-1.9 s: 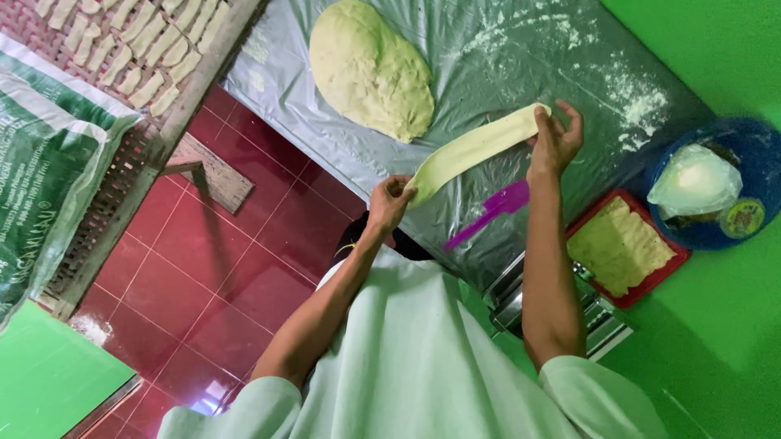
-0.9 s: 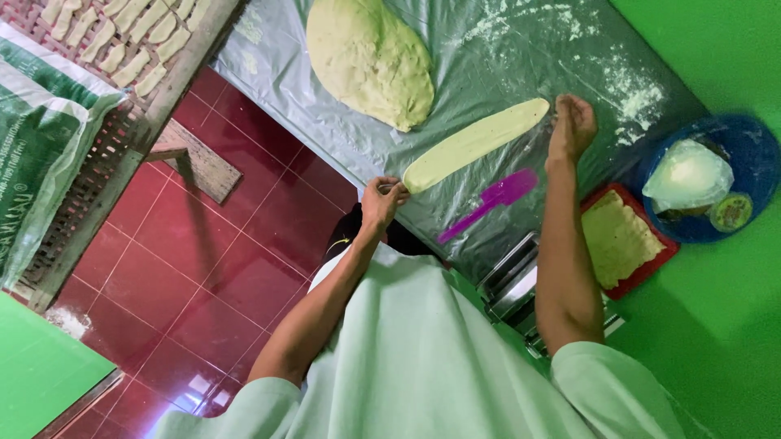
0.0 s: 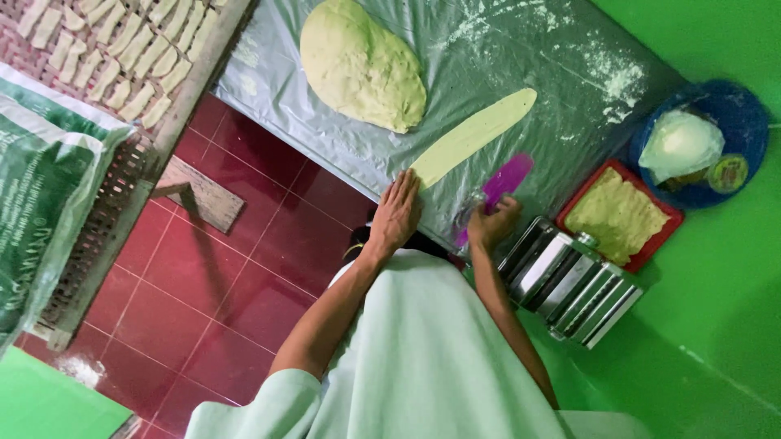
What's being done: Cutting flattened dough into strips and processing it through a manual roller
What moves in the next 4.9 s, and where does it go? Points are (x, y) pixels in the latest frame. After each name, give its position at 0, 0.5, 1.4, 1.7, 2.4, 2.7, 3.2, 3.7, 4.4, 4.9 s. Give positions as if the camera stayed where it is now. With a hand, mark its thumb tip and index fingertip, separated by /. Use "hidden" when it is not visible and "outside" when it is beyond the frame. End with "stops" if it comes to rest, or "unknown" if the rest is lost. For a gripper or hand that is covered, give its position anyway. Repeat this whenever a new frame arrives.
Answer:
purple plastic spatula: (495, 196) (464, 191) (431, 185) (430, 184) (434, 188) (441, 193) (437, 191) (430, 185) (425, 179) (441, 183)
left hand: (419, 205)/(419, 177) (420, 226)/(419, 191) (421, 210)/(417, 178) (423, 212)/(418, 180) (427, 212)/(418, 178) (408, 208)/(410, 178) (410, 207)/(408, 174) (418, 199)/(412, 169) (417, 192)/(408, 163) (415, 193)/(410, 161)
right hand: (482, 204)/(504, 197) (462, 205)/(466, 199) (438, 200)/(440, 199) (437, 198)/(441, 197) (441, 203)/(446, 202) (448, 209)/(452, 205) (443, 206)/(448, 205) (439, 200)/(442, 201) (430, 194)/(434, 196) (447, 198)/(451, 202)

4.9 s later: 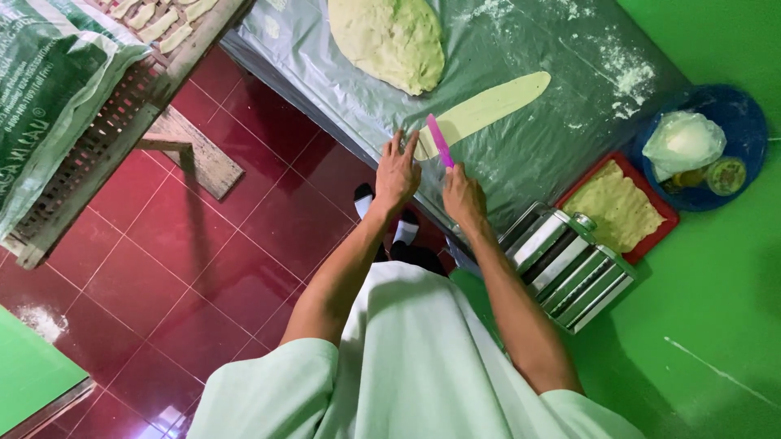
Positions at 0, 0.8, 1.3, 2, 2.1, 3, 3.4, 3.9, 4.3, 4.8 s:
purple plastic spatula: (444, 154) (444, 149) (445, 155) (448, 162) (445, 159) (433, 139) (451, 138) (452, 139) (454, 138) (459, 148)
left hand: (416, 167)/(415, 132) (432, 157)/(429, 127) (430, 157)/(426, 128) (406, 161)/(409, 130) (402, 167)/(406, 137) (401, 176)/(396, 146) (398, 161)/(401, 141) (436, 167)/(443, 132) (442, 159)/(443, 125) (446, 158)/(442, 124)
right hand: (448, 171)/(451, 177) (445, 166)/(449, 171) (448, 171)/(453, 175) (453, 178)/(456, 184) (451, 174)/(455, 181) (438, 155)/(442, 160) (456, 156)/(459, 164) (458, 155)/(461, 163) (457, 155)/(460, 162) (465, 163)/(468, 171)

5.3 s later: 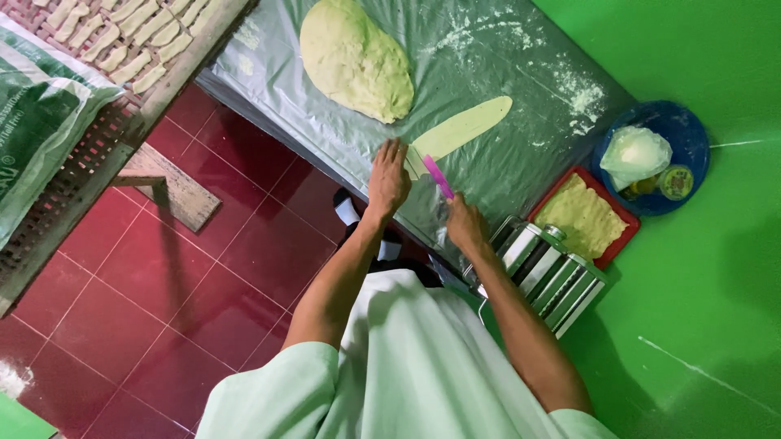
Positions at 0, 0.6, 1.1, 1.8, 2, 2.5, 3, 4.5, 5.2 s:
purple plastic spatula: (444, 187) (430, 167) (419, 150) (445, 155) (444, 158) (440, 152) (443, 162) (454, 160) (455, 152)
left hand: (401, 174)/(406, 145) (397, 182)/(393, 150) (394, 184)/(391, 147) (400, 169)/(406, 140) (413, 175)/(419, 147) (425, 170)/(424, 143) (430, 175)/(423, 144) (407, 163)/(410, 140) (434, 168)/(434, 137)
right hand: (448, 202)/(450, 205) (435, 181)/(438, 188) (425, 166)/(429, 173) (448, 170)/(454, 183) (447, 169)/(455, 182) (445, 166)/(449, 177) (449, 176)/(453, 188) (454, 174)/(461, 188) (459, 164)/(461, 177)

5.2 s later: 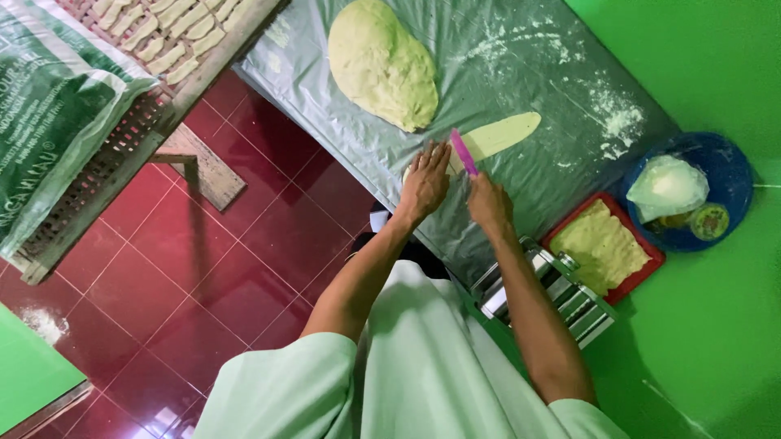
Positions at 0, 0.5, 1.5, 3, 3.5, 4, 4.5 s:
purple plastic spatula: (469, 163) (474, 169) (492, 194) (484, 154) (483, 157) (485, 165) (488, 175)
left hand: (446, 177)/(449, 147) (457, 182)/(451, 148) (421, 164)/(427, 138) (454, 161)/(461, 132) (465, 167)/(462, 136) (460, 172)/(462, 138) (423, 177)/(429, 146)
right hand: (471, 176)/(473, 189) (480, 184)/(479, 196) (493, 208)/(496, 220) (489, 168)/(492, 179) (491, 171)/(489, 181) (491, 178)/(489, 190) (491, 191)/(493, 201)

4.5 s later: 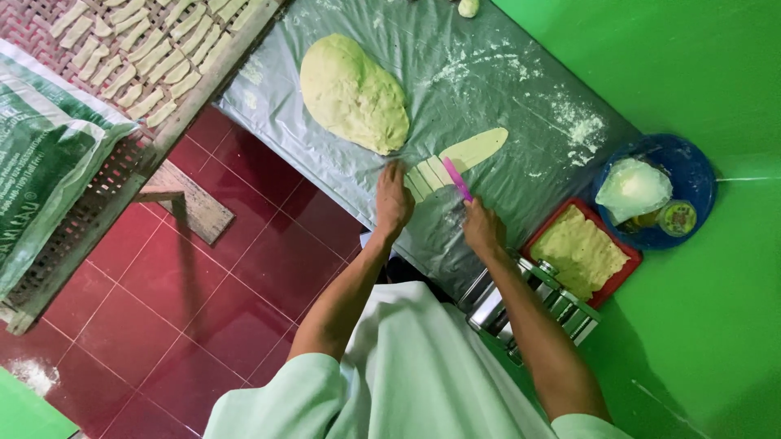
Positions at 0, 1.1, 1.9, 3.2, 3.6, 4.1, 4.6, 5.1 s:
purple plastic spatula: (463, 188) (458, 172) (468, 162) (482, 189) (478, 184) (464, 163) (478, 171) (478, 167)
left hand: (401, 194)/(405, 164) (394, 190)/(384, 168) (441, 186)/(437, 155) (446, 166)/(449, 142) (426, 184)/(430, 161) (410, 195)/(412, 171) (413, 200)/(417, 176) (420, 213)/(428, 188)
right hand: (466, 203)/(470, 212) (461, 187)/(467, 200) (471, 176)/(477, 192) (485, 201)/(486, 215) (487, 192)/(480, 204) (466, 175)/(471, 187) (481, 186)/(486, 198) (482, 179)/(488, 196)

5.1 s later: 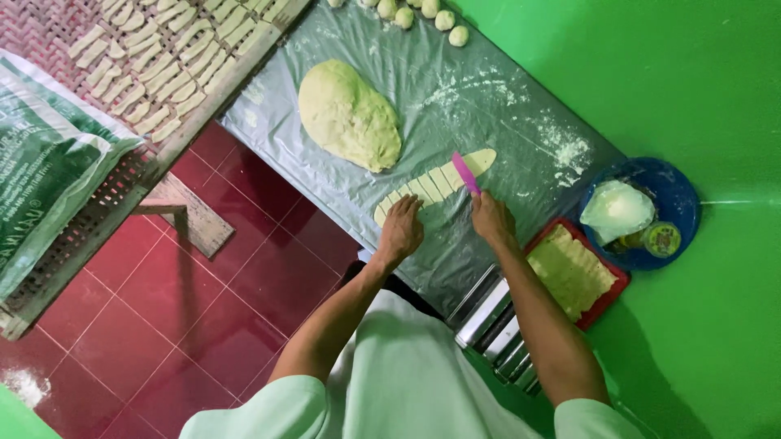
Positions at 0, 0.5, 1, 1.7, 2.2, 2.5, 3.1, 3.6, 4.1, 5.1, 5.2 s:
purple plastic spatula: (471, 182) (472, 186) (477, 198) (470, 185) (474, 189) (471, 183) (472, 180) (471, 183) (473, 176) (484, 189) (487, 186)
left hand: (415, 226)/(422, 201) (413, 229)/(420, 202) (419, 228)/(427, 203) (423, 235)/(432, 210) (420, 240)/(425, 213) (417, 240)/(424, 215) (429, 205)/(437, 185) (449, 188)/(454, 163) (455, 193)/(453, 166) (447, 180)/(453, 165) (442, 180)/(450, 165)
right hand: (474, 193)/(481, 210) (475, 198)/(482, 211) (483, 211)/(486, 222) (473, 196)/(479, 209) (475, 201)/(479, 213) (473, 193)/(477, 206) (474, 191)/(478, 204) (474, 194)/(475, 211) (479, 182)/(477, 199) (485, 201)/(488, 219) (488, 199)/(490, 217)

